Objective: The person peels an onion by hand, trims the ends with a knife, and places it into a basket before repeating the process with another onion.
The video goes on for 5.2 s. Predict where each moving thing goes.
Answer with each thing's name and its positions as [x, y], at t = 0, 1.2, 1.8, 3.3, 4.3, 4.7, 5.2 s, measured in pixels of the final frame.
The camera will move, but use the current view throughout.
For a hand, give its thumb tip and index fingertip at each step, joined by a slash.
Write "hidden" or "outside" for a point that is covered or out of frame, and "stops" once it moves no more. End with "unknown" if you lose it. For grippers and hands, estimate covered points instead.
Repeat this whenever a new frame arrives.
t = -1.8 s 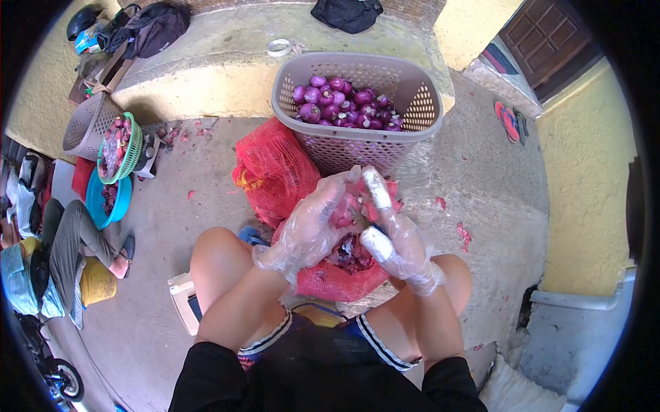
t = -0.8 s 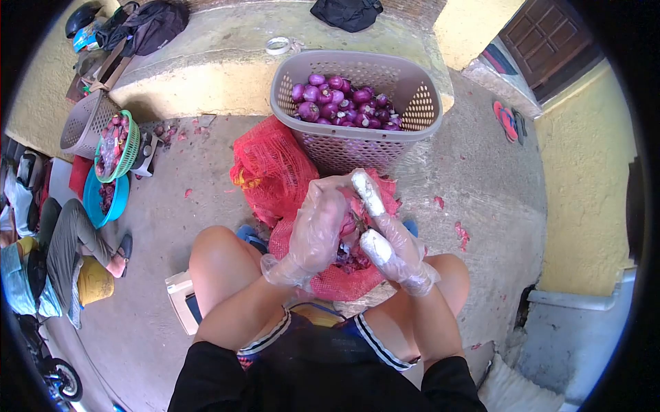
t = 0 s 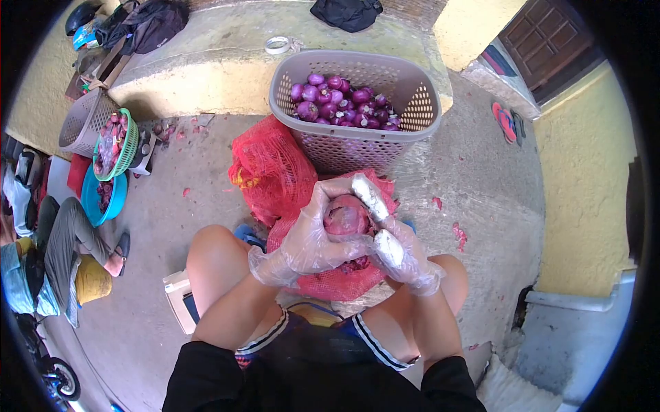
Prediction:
red onion: [346, 217] [348, 206] [343, 202] [334, 193] [334, 195] [338, 200] [340, 190]
small knife: [374, 227] [375, 213] hidden [366, 215] [362, 219] [361, 216] hidden
left hand: [371, 250]/[355, 187] [365, 227]/[346, 177] [349, 219]/[347, 162] [335, 213]/[338, 159] [326, 202]/[348, 166] [328, 210]/[354, 173] [345, 210]/[335, 159]
right hand: [370, 242]/[362, 199] [371, 222]/[368, 218] [405, 204]/[391, 176] [364, 230]/[364, 185] [355, 236]/[358, 190] [359, 227]/[358, 183] [364, 222]/[359, 187]

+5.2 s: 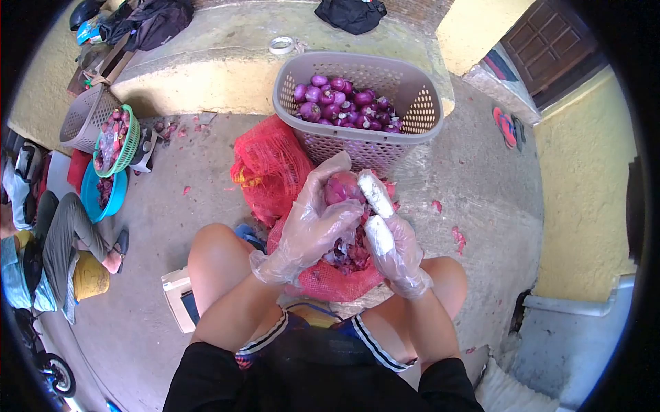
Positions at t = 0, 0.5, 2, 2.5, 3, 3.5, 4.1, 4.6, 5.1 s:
red onion: [344, 191] [350, 195] [349, 191] [352, 197] [353, 197] [358, 203] [356, 194] [356, 196] [349, 199]
small knife: hidden hidden [370, 220] [372, 219] [384, 219] [386, 210] [377, 222] [371, 215] [369, 214]
left hand: [349, 210]/[339, 159] [353, 215]/[350, 165] [356, 221]/[336, 161] [364, 229]/[343, 162] [360, 226]/[347, 163] [359, 233]/[360, 170] [352, 212]/[350, 156] [350, 211]/[348, 158] [352, 218]/[356, 167]
right hand: [368, 222]/[363, 188] [379, 209]/[377, 172] [371, 229]/[386, 175] [369, 235]/[382, 180] [376, 232]/[388, 178] [377, 221]/[390, 174] [368, 230]/[388, 179] [366, 231]/[386, 177] [366, 231]/[364, 199]

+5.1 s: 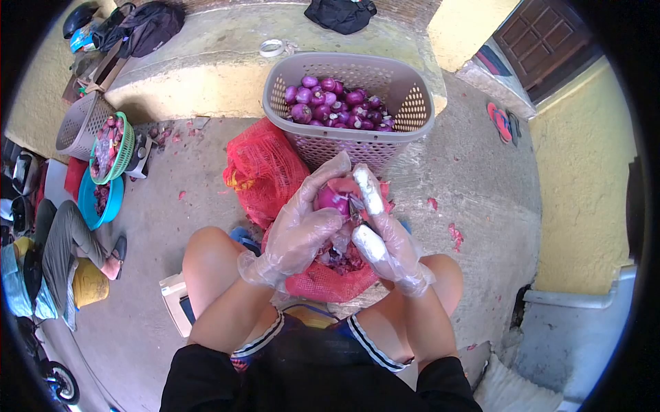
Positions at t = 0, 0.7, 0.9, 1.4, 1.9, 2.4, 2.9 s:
small knife: [356, 214] [364, 201] [362, 207] hidden hidden hidden hidden
left hand: [337, 219]/[341, 167] [339, 207]/[333, 163] [338, 212]/[339, 168] [340, 221]/[344, 175] [337, 223]/[341, 176] [343, 210]/[348, 171] [340, 209]/[325, 162]
right hand: [353, 231]/[350, 198] [367, 210]/[359, 184] [363, 237]/[350, 190] [362, 225]/[352, 206] [390, 194]/[363, 181] [388, 196]/[377, 167] [396, 206]/[383, 172]

